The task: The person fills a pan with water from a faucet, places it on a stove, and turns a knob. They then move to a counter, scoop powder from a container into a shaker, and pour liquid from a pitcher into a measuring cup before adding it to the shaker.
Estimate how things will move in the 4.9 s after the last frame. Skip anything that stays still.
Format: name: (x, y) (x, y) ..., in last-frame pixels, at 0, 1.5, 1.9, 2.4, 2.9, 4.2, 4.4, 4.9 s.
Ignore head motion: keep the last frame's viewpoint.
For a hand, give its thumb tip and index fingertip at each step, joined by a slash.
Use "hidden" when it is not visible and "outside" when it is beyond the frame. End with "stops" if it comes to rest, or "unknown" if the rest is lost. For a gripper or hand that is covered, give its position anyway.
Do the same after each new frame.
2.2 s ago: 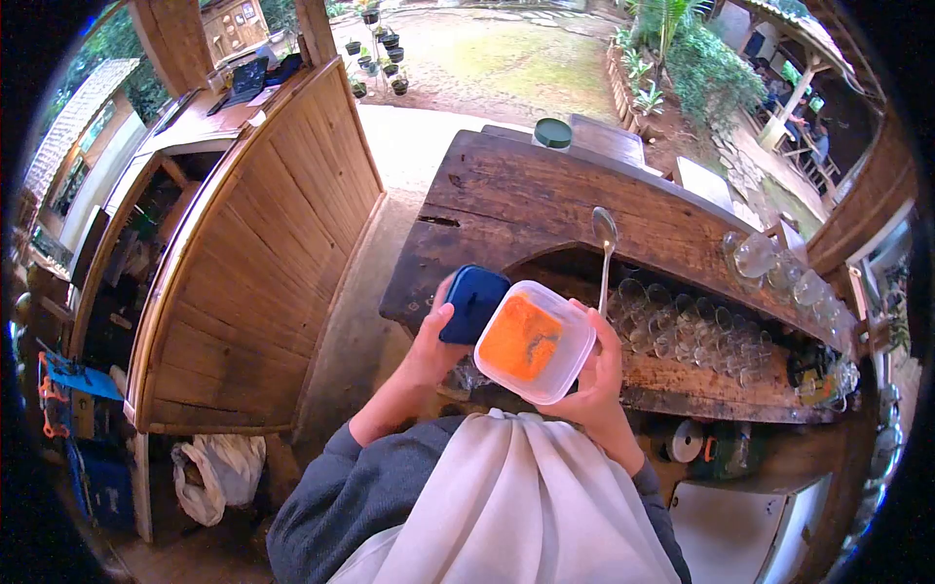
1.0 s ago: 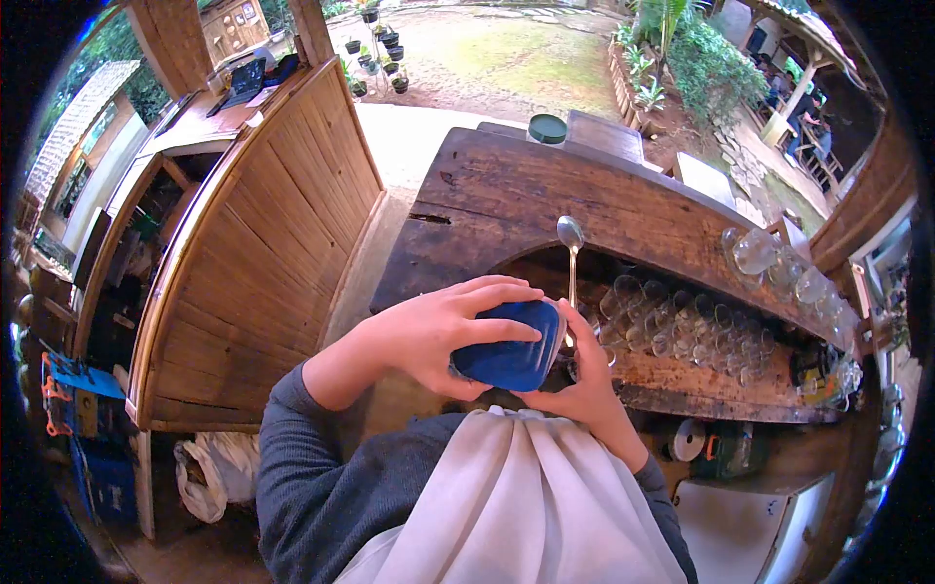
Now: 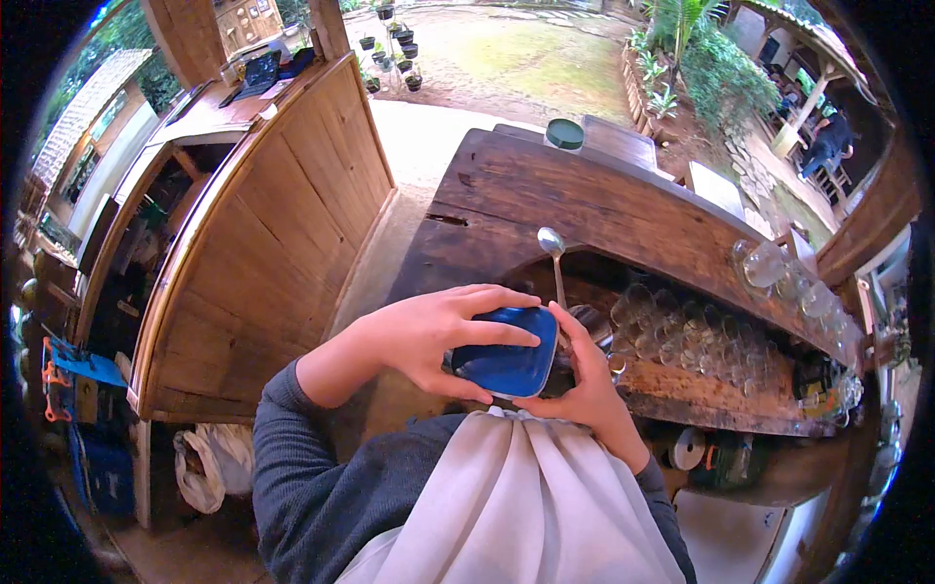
translucent plastic powder container: (546, 362) (435, 292) (436, 291) (438, 291) (432, 287) stops
blue square container lid: (505, 350) (421, 259) stops
long metal spoon: (557, 272) (473, 203) (473, 206) (473, 209) (511, 230) (568, 313) (571, 335) (515, 344)
left hand: (486, 395)/(537, 336) (368, 270)/(388, 245) unknown
right hand: (521, 396)/(552, 302) (422, 307)/(460, 224) unknown

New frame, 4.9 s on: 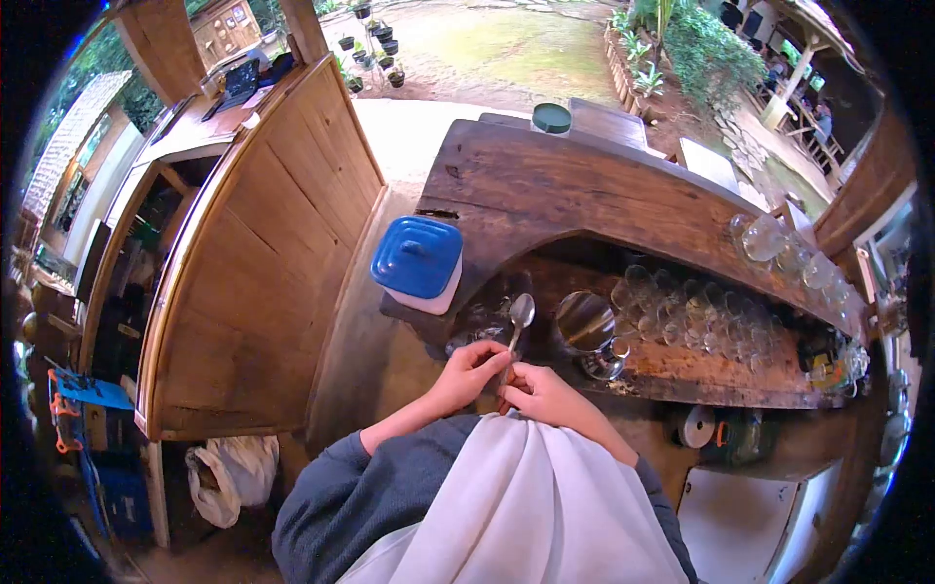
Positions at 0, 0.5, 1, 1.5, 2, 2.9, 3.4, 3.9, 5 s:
long metal spoon: (516, 336) (504, 322) (491, 315) (492, 314) (494, 314) (498, 304) stops
steel shaker cup: (583, 323) (583, 323) (583, 323) (583, 323) (583, 323) (583, 323) (582, 324) (582, 326) (673, 359)
steel shaker lid: (603, 359) (603, 359) (603, 359) (603, 359) (603, 359) (603, 359) (606, 357) (607, 357) (694, 369)
left hand: (507, 352)/(510, 352) (486, 345)/(495, 336) (474, 358)/(479, 337) (479, 365)/(485, 354) (480, 361)/(487, 357) (537, 356)/(520, 297) (579, 372)/(558, 291) (589, 363)/(565, 298) (688, 388)/(670, 338)
right hand: (503, 387)/(503, 385) (497, 352)/(492, 360) (489, 333)/(485, 347) (488, 334)/(486, 348) (495, 344)/(487, 354) (588, 393)/(589, 373) (583, 365)/(626, 340) (587, 365)/(623, 342) (676, 385)/(704, 359)

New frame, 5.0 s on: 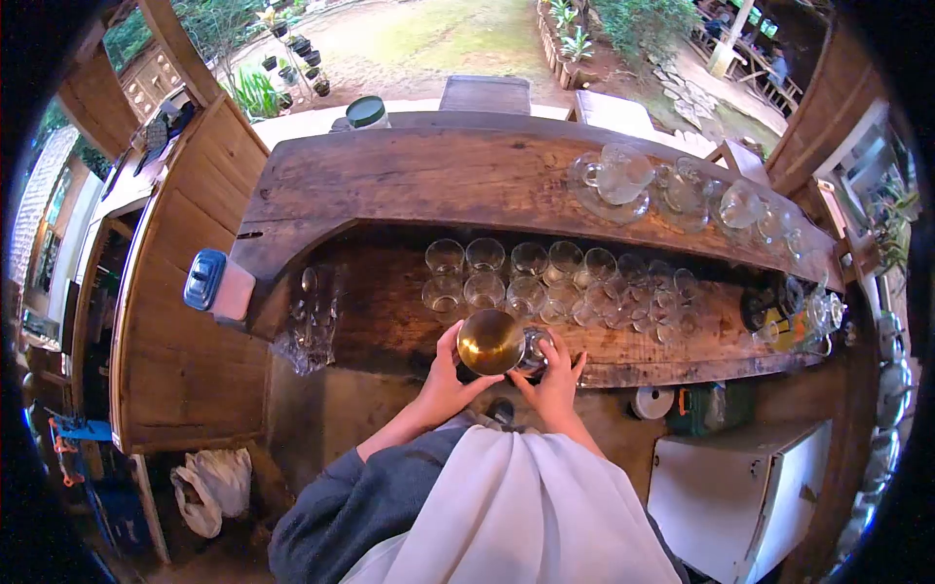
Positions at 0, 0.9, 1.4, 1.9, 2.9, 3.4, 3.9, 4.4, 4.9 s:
steel shaker cup: (491, 342) (595, 351) (667, 352) (679, 353) (710, 354) (711, 349) (714, 351) (731, 340) (734, 334)
steel shaker lid: (533, 350) (634, 366) (686, 364) (696, 364) (716, 322) (716, 314) (724, 315) stops
left hand: (499, 378)/(460, 319) (598, 382)/(577, 324) (672, 383)/(654, 332) (683, 384)/(666, 331) (712, 379)/(698, 336) (714, 377)/(697, 333) (715, 378)/(700, 335) (731, 365)/(721, 325) (713, 386)/(700, 352)
right hand: (511, 371)/(541, 338) (616, 380)/(650, 353) (674, 382)/(702, 354) (683, 375)/(713, 353) (712, 336)/(734, 309) (713, 325)/(735, 300) (721, 330)/(746, 306) (752, 363)/(766, 356) (758, 342)/(770, 333)

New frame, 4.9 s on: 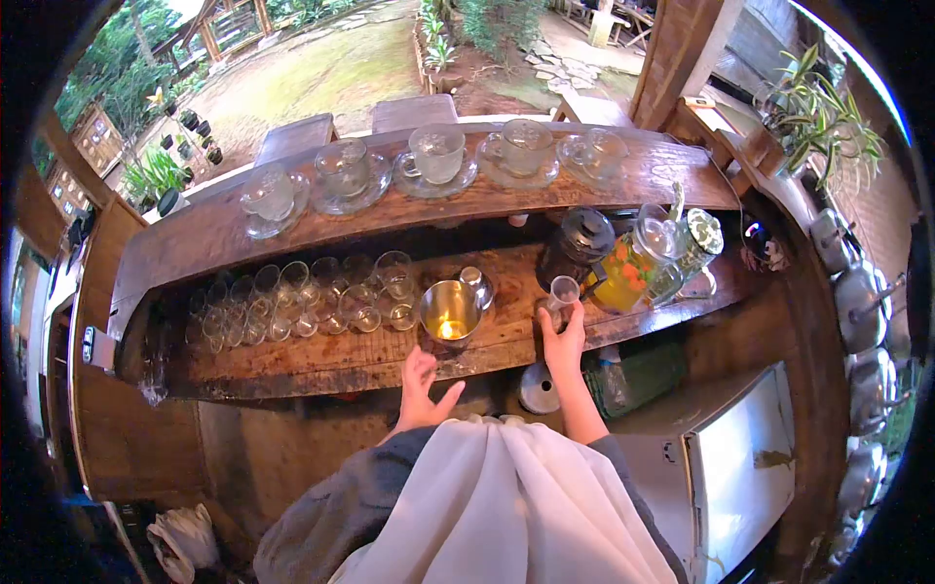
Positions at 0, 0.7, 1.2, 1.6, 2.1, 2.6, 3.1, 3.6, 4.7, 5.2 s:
small clear measuring cup: (561, 296) (493, 340) (528, 340) (568, 336) (582, 333) (557, 341) (546, 346) (560, 351) (435, 353) (387, 354)
green marbled enamel teapot: (688, 248) (688, 248) (688, 248) (688, 248) (695, 245) (698, 241) (696, 278) (702, 341) (578, 368) (501, 358)
left hand: (457, 381)/(419, 342) (494, 359)/(496, 318) (533, 367)/(545, 334) (576, 355)/(583, 332) (592, 349)/(597, 327) (568, 361)/(571, 339) (556, 368)/(559, 345) (566, 373)/(573, 352) (423, 387)/(430, 341) (376, 384)/(377, 336)
right hand: (545, 310)/(569, 293) (490, 361)/(499, 331) (663, 317)/(677, 299) (705, 274)/(695, 268) (718, 263)/(714, 253) (720, 262)/(723, 258) (734, 294)/(737, 292) (745, 363)/(744, 355) (685, 367)/(666, 317) (603, 343)/(601, 267)

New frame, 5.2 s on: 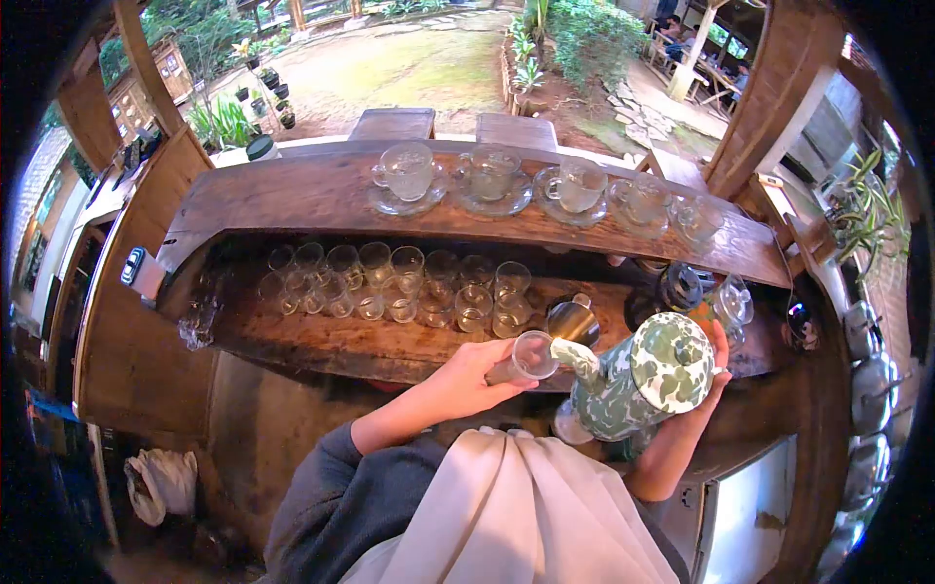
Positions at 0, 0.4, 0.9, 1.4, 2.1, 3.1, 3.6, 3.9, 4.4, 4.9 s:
small clear measuring cup: (530, 358) (517, 350) (516, 344) (522, 347) (532, 355) (560, 363) (572, 364) (578, 364) (588, 368) (618, 377)
green marbled enamel teapot: (646, 375) (638, 358) (637, 348) (644, 355) (653, 361) (677, 374) (687, 378) (691, 381) (697, 387) (712, 401)
left hand: (531, 383)/(542, 339) (517, 375)/(527, 332) (517, 368)/(525, 331) (525, 373)/(533, 335) (534, 378)/(540, 342) (559, 386)/(569, 350) (569, 386)/(583, 351) (577, 390)/(588, 353) (586, 390)/(597, 361) (615, 400)/(627, 367)
right hand: (731, 371)/(717, 318) (716, 355)/(709, 296) (707, 343)/(711, 285) (714, 350)/(718, 292) (718, 358)/(724, 299) (739, 376)/(743, 318) (748, 383)/(749, 324) (749, 388)/(753, 330) (753, 390)/(756, 338) (773, 402)/(763, 357)

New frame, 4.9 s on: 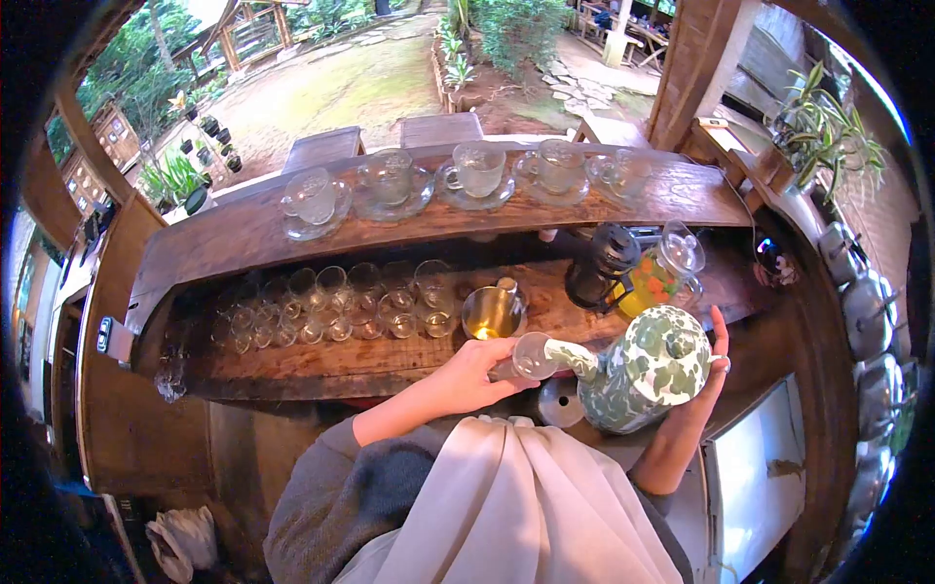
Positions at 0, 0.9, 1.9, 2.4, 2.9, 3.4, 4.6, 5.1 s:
small clear measuring cup: (532, 358) (637, 341) (640, 322) (631, 319) (620, 328) (603, 343) (478, 359) (444, 355)
green marbled enamel teapot: (647, 368) (716, 363) (719, 312) (713, 295) (713, 273) (711, 273) (688, 264) (688, 264)
left hand: (534, 384)/(542, 346) (630, 359)/(640, 338) (639, 339)/(646, 314) (632, 334)/(636, 310) (621, 345)/(624, 322) (602, 362)/(607, 337) (475, 381)/(482, 350) (439, 379)/(448, 344)
right hand: (728, 356)/(714, 305) (778, 358)/(771, 337) (763, 323)/(762, 316) (753, 306)/(753, 301) (746, 285)/(742, 284) (736, 284)/(733, 280) (478, 387)/(482, 323) (441, 377)/(444, 324)

